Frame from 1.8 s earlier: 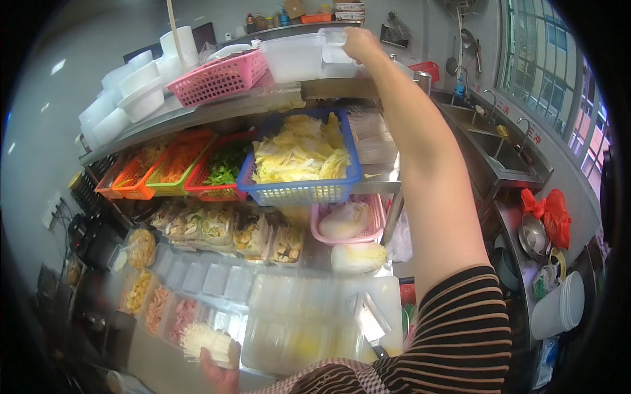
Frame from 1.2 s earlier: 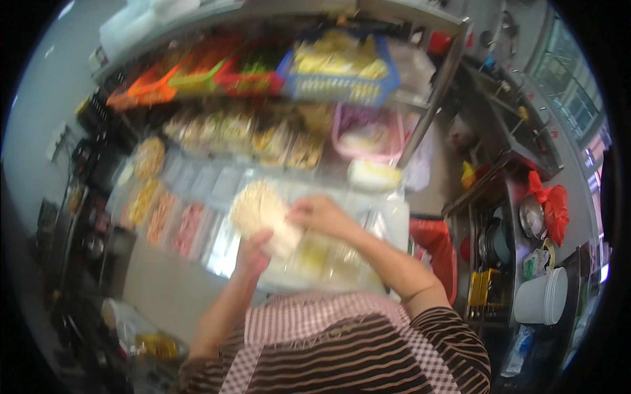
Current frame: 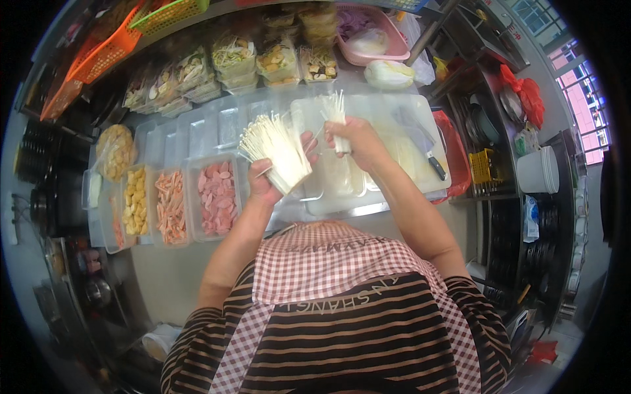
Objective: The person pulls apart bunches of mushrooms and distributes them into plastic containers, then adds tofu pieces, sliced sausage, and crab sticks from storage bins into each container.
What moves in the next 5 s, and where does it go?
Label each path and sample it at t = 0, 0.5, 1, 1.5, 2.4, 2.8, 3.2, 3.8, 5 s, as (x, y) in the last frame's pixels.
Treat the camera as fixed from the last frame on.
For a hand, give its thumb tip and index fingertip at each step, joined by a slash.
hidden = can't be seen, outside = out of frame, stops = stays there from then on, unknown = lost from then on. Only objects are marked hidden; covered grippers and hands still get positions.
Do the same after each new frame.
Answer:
large bunch of enoki mushrooms: (276, 152) (296, 147) (285, 150) (299, 144) (300, 148) (299, 148) (292, 153) (300, 154) (290, 157)
small enoki mushroom cluster: (337, 122) (330, 128) (324, 135) (329, 133) (390, 106) stops
small enoki mushroom cluster: hidden hidden hidden hidden hidden hidden (320, 136) (327, 137) (359, 109)
left hand: (268, 160)/(295, 128) (293, 160)/(310, 131) (280, 161)/(297, 131) (300, 153)/(306, 132) (304, 154)/(300, 141) (306, 151)/(303, 140) (299, 158)/(303, 136) (304, 163)/(311, 141) (295, 154)/(293, 142)
right hand: (326, 127)/(321, 131) (323, 143)/(327, 153) (319, 138)/(317, 143) (332, 136)/(338, 139) (315, 153)/(319, 147) (315, 152)/(317, 152) (322, 144)/(319, 147) (319, 150)/(314, 150) (317, 143)/(318, 146)

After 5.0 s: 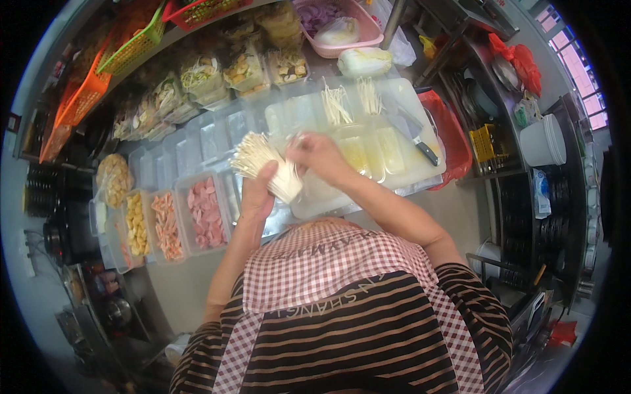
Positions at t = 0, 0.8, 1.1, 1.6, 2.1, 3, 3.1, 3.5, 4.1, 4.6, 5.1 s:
large bunch of enoki mushrooms: (266, 165) (252, 164) (252, 166) (233, 164) (240, 176) (243, 176) (236, 177) (207, 180) (230, 184) (214, 190) (230, 179)
small enoki mushroom cluster: hidden (288, 138) (287, 152) (300, 113) stops
small enoki mushroom cluster: hidden hidden hidden hidden (291, 139) (261, 149) (264, 150) (273, 103) (264, 123) stops
left hand: (269, 163)/(270, 150) (257, 162)/(258, 142) (255, 159)/(255, 151) (228, 158)/(234, 150) (242, 175)/(244, 161) (250, 182)/(251, 166) (242, 175)/(242, 164) (203, 181)/(210, 159) (229, 181)/(229, 169) (208, 191)/(213, 170) (232, 177)/(232, 164)
right hand: (289, 149)/(291, 151) (278, 147)/(279, 149) (278, 141)/(285, 140) (293, 117)/(297, 110) (286, 139)/(282, 141) (254, 174)/(256, 170) (256, 160)/(259, 154) (269, 105)/(283, 97) (252, 170)/(253, 171) (298, 108)/(307, 107) (252, 159)/(255, 167)

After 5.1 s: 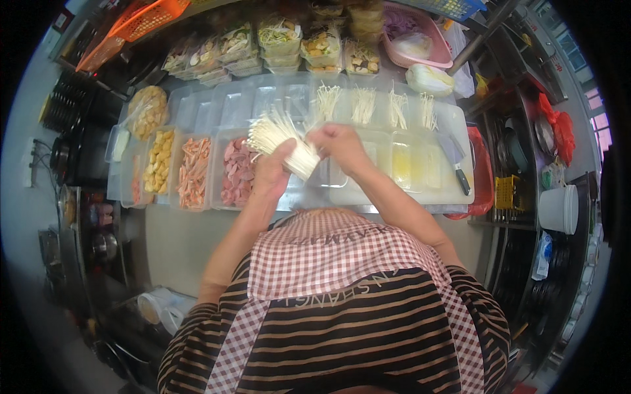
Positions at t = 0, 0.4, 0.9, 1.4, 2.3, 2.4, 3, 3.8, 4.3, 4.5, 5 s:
large bunch of enoki mushrooms: (283, 143) (288, 145) (291, 146) (236, 156) (236, 134) (239, 135) (223, 145) (228, 102) (223, 89) (222, 102) (224, 112)
small enoki mushroom cluster: hidden hidden hidden (318, 65) (268, 94) stops
small enoki mushroom cluster: hidden hidden hidden hidden hidden hidden (246, 108) (246, 88) (243, 99) stops
left hand: (288, 141)/(288, 129) (293, 139)/(291, 132) (300, 146)/(295, 134) (233, 146)/(239, 138) (241, 135)/(246, 129) (238, 134)/(244, 127) (226, 137)/(233, 128) (240, 97)/(242, 91) (229, 81)/(230, 80) (224, 95)/(230, 93) (226, 108)/(239, 97)
right hand: (313, 130)/(312, 139) (300, 147)/(305, 144) (306, 149)/(303, 145) (309, 72)/(310, 74) (242, 146)/(254, 129) (244, 142)/(255, 133) (248, 110)/(244, 111) (248, 101)/(246, 95) (308, 97)/(312, 93) (286, 96)/(290, 96) (233, 111)/(237, 114)

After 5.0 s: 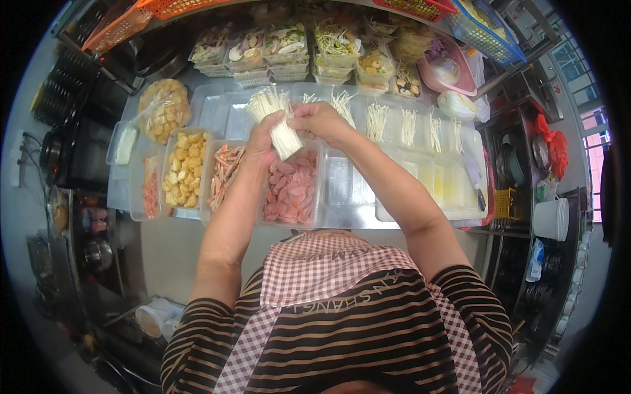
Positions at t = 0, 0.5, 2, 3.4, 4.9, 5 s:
large bunch of enoki mushrooms: (275, 120) (254, 125) (218, 124) (282, 166) (220, 168) (226, 163)
small enoki mushroom cluster: hidden hidden (321, 55) (309, 154) (257, 116) (257, 116)
left hand: (281, 116)/(291, 105) (254, 120)/(262, 111) (220, 108)/(221, 109) (293, 164)/(300, 154) (212, 169)/(223, 156) (223, 167)/(231, 154)
right hand: (289, 120)/(292, 125) (344, 108)/(357, 107) (311, 78)/(314, 82) (313, 167)/(312, 163) (245, 162)/(252, 153) (236, 177)/(242, 169)

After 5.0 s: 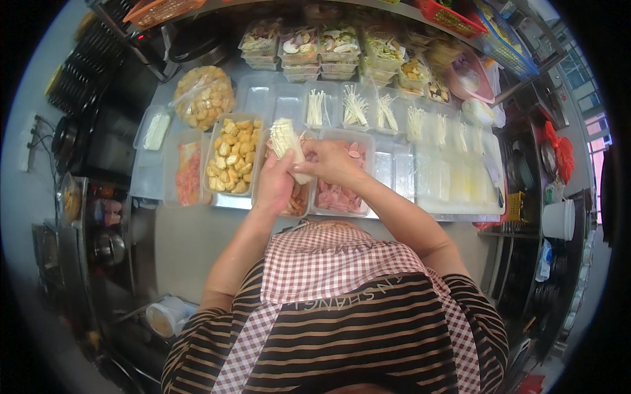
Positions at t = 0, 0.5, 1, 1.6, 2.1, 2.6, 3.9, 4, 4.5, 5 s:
large bunch of enoki mushrooms: (289, 148) (285, 143) (290, 142) (217, 150) (265, 139) (276, 135) (276, 144) stops
small enoki mushroom cluster: hidden hidden hidden (317, 66) (287, 109) stops
small enoki mushroom cluster: hidden hidden hidden hidden hidden hidden (307, 137) (309, 139) (316, 143) (332, 134)
left hand: (287, 151)/(293, 139) (296, 143)/(298, 133) (296, 143)/(301, 136) (216, 138)/(220, 140) (266, 134)/(274, 129) (281, 135)/(286, 123) (296, 145)/(295, 133) (296, 146)/(295, 134) (294, 146)/(297, 135) (289, 139)/(295, 128)
right hand: (300, 162)/(303, 155) (306, 151)/(309, 151) (301, 157)/(303, 149) (302, 74)/(303, 78) (270, 153)/(276, 142) (309, 131)/(309, 136) (302, 158)/(307, 152) (302, 158)/(306, 154) (306, 153)/(304, 150) (322, 140)/(313, 141)

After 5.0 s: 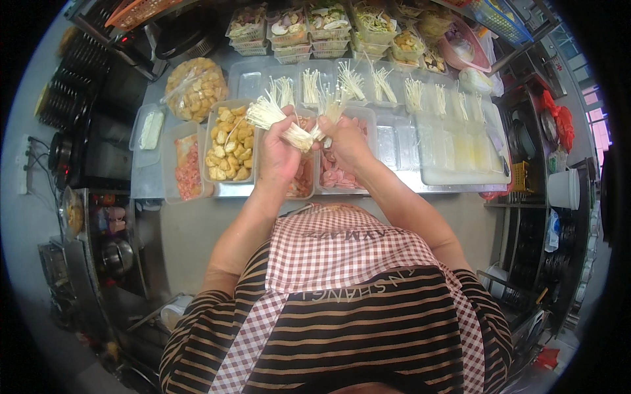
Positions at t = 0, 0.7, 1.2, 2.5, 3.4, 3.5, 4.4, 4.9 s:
large bunch of enoki mushrooms: (278, 124) (282, 124) (240, 138) (311, 117) (375, 110) (376, 114) (316, 118) (402, 156)
small enoki mushroom cluster: (330, 110) (306, 116) (294, 96) (245, 85) stops
small enoki mushroom cluster: hidden hidden hidden hidden hidden hidden (434, 113) (419, 109)
left hand: (286, 119)/(291, 108) (289, 124)/(290, 109) (251, 135)/(247, 125) (324, 117)/(331, 110) (390, 121)/(392, 119) (393, 127)/(394, 122) (324, 112)/(327, 108) (413, 128)/(410, 116)
right hand: (320, 116)/(311, 119) (299, 131)/(298, 127) (285, 105)/(282, 105) (328, 129)/(330, 128) (387, 141)/(387, 132) (396, 137)/(394, 134) (422, 126)/(419, 127) (416, 125)/(410, 133)

